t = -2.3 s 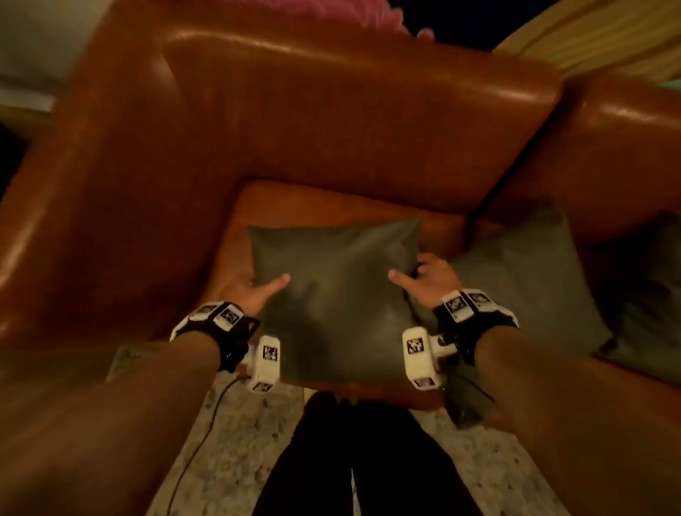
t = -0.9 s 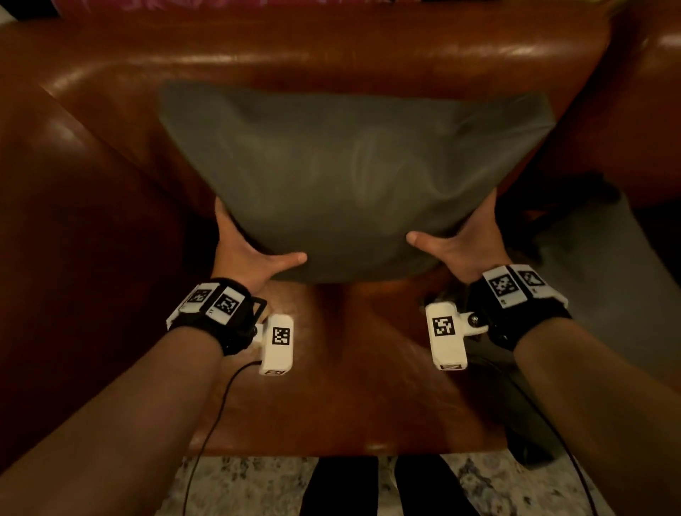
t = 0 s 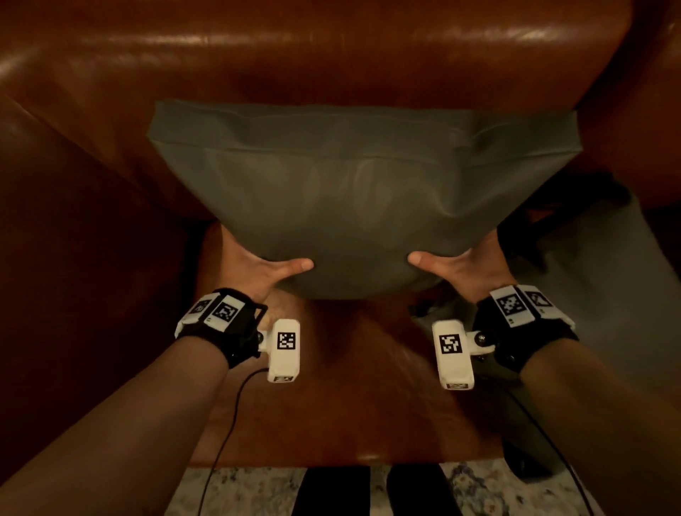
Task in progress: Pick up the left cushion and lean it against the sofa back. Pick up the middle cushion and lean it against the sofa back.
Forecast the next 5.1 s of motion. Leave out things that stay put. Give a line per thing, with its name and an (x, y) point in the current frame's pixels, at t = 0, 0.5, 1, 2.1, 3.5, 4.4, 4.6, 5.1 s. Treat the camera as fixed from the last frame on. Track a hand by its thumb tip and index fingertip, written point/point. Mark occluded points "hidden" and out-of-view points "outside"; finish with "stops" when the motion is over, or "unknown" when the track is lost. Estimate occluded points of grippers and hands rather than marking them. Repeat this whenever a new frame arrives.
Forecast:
gray-green square cushion: (360, 197) (358, 207) (357, 204) (354, 209) (337, 208) stops
gray-green square cushion: (596, 293) (596, 293) (596, 293) (596, 293) (596, 293) (588, 308) (672, 290) (637, 211)
left hand: (308, 266)/(256, 214) (293, 287)/(228, 221) (307, 292)/(269, 246) (273, 247)/(200, 195) (495, 373)/(501, 369) (587, 343)/(502, 337) (655, 332)/(564, 298) (595, 275)/(526, 221)
right hand: (410, 260)/(455, 208) (435, 283)/(487, 218) (417, 276)/(430, 245) (430, 248)/(493, 193) (680, 378)/(679, 336) (674, 288)/(669, 264) outside outside

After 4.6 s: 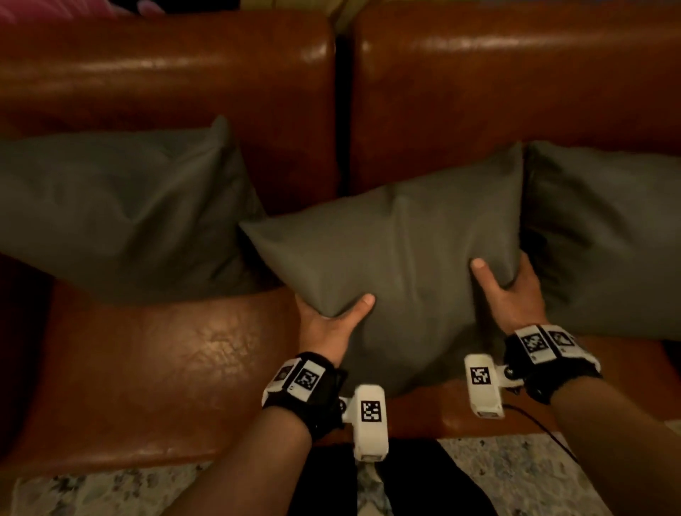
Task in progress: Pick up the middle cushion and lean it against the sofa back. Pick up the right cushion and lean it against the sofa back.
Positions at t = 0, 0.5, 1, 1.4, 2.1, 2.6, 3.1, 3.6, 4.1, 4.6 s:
gray-green square cushion: (404, 266) (384, 201) (391, 197) (391, 189) (386, 187) (388, 183) (386, 190) (381, 196) (354, 202) (354, 202)
gray-green square cushion: (612, 239) (612, 239) (612, 239) (612, 239) (612, 239) (612, 239) (612, 239) (612, 239) (612, 239) (589, 240)
left hand: (369, 302)/(320, 280) (350, 259)/(291, 216) (351, 243)/(288, 207) (337, 186)/(267, 184) (345, 241)/(298, 239) (373, 223)/(298, 197) (364, 208)/(284, 185) (385, 241)/(355, 253) (522, 281)/(518, 279) (633, 229)/(543, 222)
right hand: (474, 261)/(498, 245) (439, 241)/(471, 208) (454, 231)/(488, 201) (459, 184)/(499, 174) (477, 232)/(461, 234) (475, 200)/(488, 198) (429, 206)/(468, 186) (470, 254)/(476, 250) (649, 309)/(638, 315) outside

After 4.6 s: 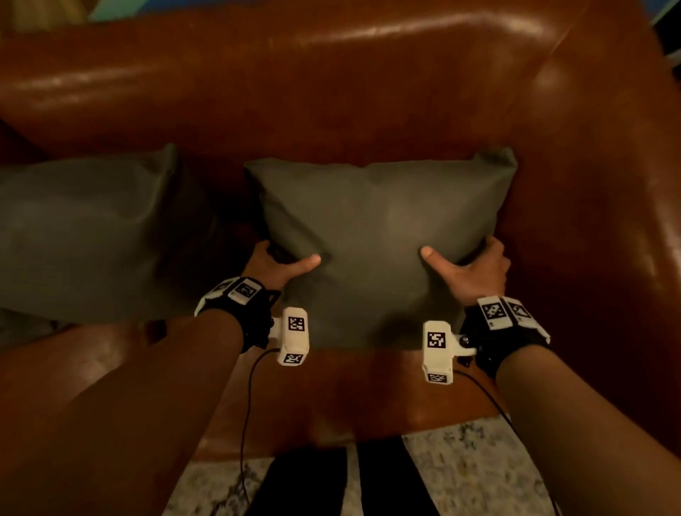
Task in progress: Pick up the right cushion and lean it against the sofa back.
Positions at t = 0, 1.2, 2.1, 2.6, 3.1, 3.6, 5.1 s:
gray-green square cushion: (378, 247) (365, 204) (358, 200) (364, 190) (360, 196) (362, 191) (377, 193)
left hand: (325, 253)/(286, 243) (308, 277)/(267, 245) (308, 262)/(269, 233) (299, 199)/(229, 199) (301, 243)/(254, 232) (301, 246)/(261, 237) (329, 250)/(268, 230)
right hand: (423, 250)/(486, 236) (407, 267)/(425, 236) (394, 241)/(420, 206) (422, 173)/(472, 169) (420, 221)/(449, 208) (430, 215)/(444, 215) (442, 230)/(466, 220)

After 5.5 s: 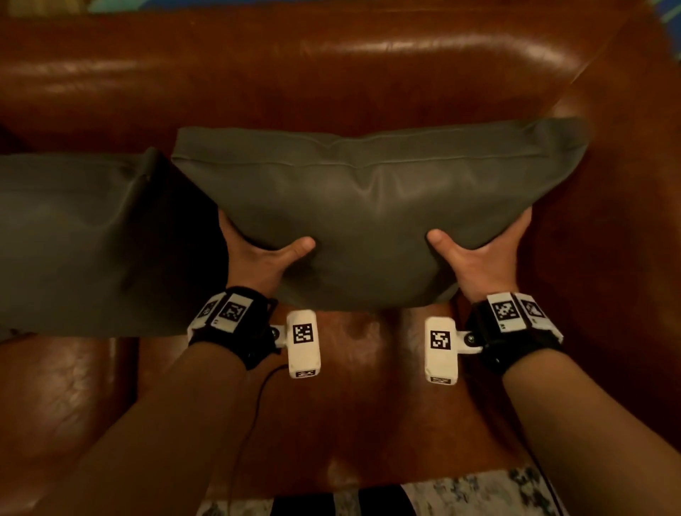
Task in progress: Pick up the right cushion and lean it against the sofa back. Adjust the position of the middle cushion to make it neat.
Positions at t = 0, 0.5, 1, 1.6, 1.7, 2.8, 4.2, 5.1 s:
gray-green square cushion: (90, 245) (90, 245) (90, 245) (90, 245) (90, 245) (182, 232) (138, 240) (69, 257)
left hand: (315, 238)/(235, 198) (321, 227)/(260, 187) (345, 278)/(287, 255) (285, 317)/(270, 303) (261, 341)/(254, 330) outside outside outside
right hand: (427, 236)/(512, 193) (432, 215)/(517, 169) (408, 279)/(457, 250) (385, 320)/(407, 303) (360, 354)/(378, 344) (87, 289)/(168, 238) (83, 294)/(184, 253) outside

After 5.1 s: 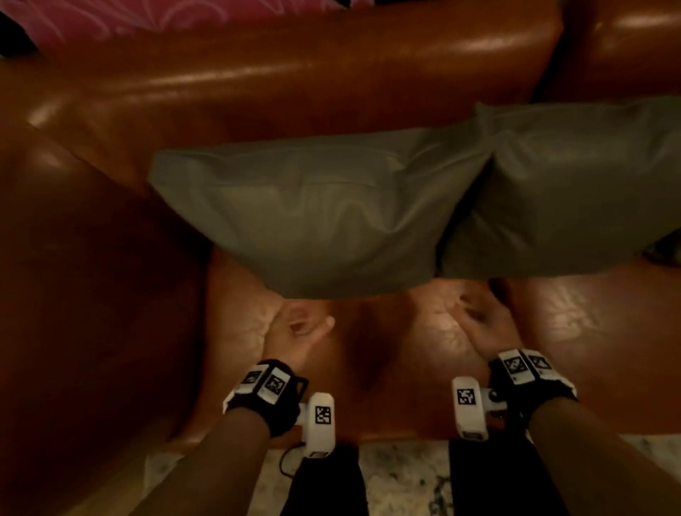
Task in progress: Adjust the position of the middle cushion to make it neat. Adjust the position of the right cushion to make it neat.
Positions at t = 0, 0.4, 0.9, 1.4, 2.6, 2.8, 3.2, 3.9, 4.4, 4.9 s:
gray-green square cushion: (325, 213) (338, 211) (297, 207) (257, 216) (272, 211) (278, 204) (262, 208) (270, 212) (256, 222) (256, 222)
left hand: (336, 320)/(315, 308) (303, 270)/(231, 227) (255, 261)/(192, 212) (213, 266)/(143, 234) (251, 296)/(192, 265) (254, 284)/(230, 266) (209, 261)/(151, 224) (223, 263)/(172, 254) (227, 263)/(218, 277) (502, 300)/(502, 294)
right hand: (451, 303)/(464, 290) (381, 254)/(455, 200) (327, 254)/(376, 212) (286, 268)/(361, 211) (290, 291)/(354, 238) (283, 288)/(341, 248) (290, 255)/(349, 196) (299, 267)/(361, 221) (339, 292)/(359, 264) (582, 303)/(579, 305)

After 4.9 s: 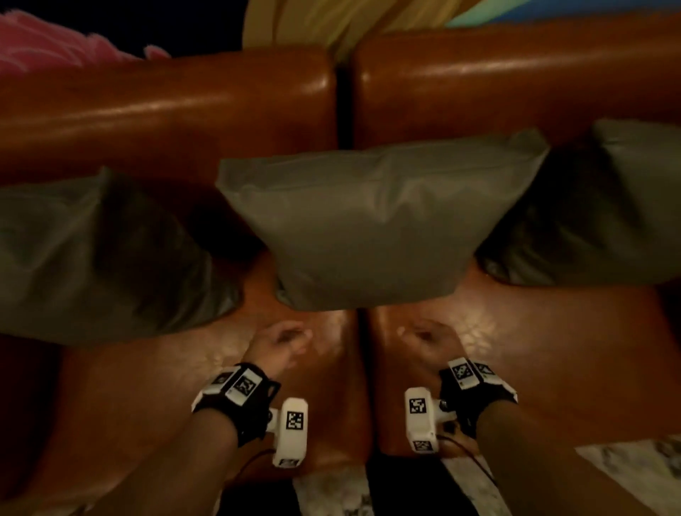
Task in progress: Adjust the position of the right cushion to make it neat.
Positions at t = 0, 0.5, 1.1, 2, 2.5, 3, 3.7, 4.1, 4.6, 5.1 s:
gray-green square cushion: (378, 223) (375, 223) (361, 220) (363, 222) (358, 213) (357, 213) (342, 224) stops
gray-green square cushion: (601, 211) (601, 211) (601, 211) (601, 211) (601, 211) (601, 211) (601, 211) (601, 211) (557, 203) (555, 212)
left hand: (306, 335)/(304, 329) (331, 272)/(268, 230) (317, 258)/(262, 224) (322, 287)/(276, 248) (322, 269)/(285, 241) (323, 271)/(292, 260) (392, 337)/(391, 327) (558, 310)/(531, 296) (614, 232)/(549, 192) (635, 233)/(549, 212)
right hand: (390, 333)/(402, 333) (436, 251)/(477, 203) (403, 244)/(443, 201) (393, 287)/(435, 243) (398, 271)/(431, 225) (393, 269)/(425, 244) (491, 346)/(494, 343) (650, 302)/(646, 300) outside outside

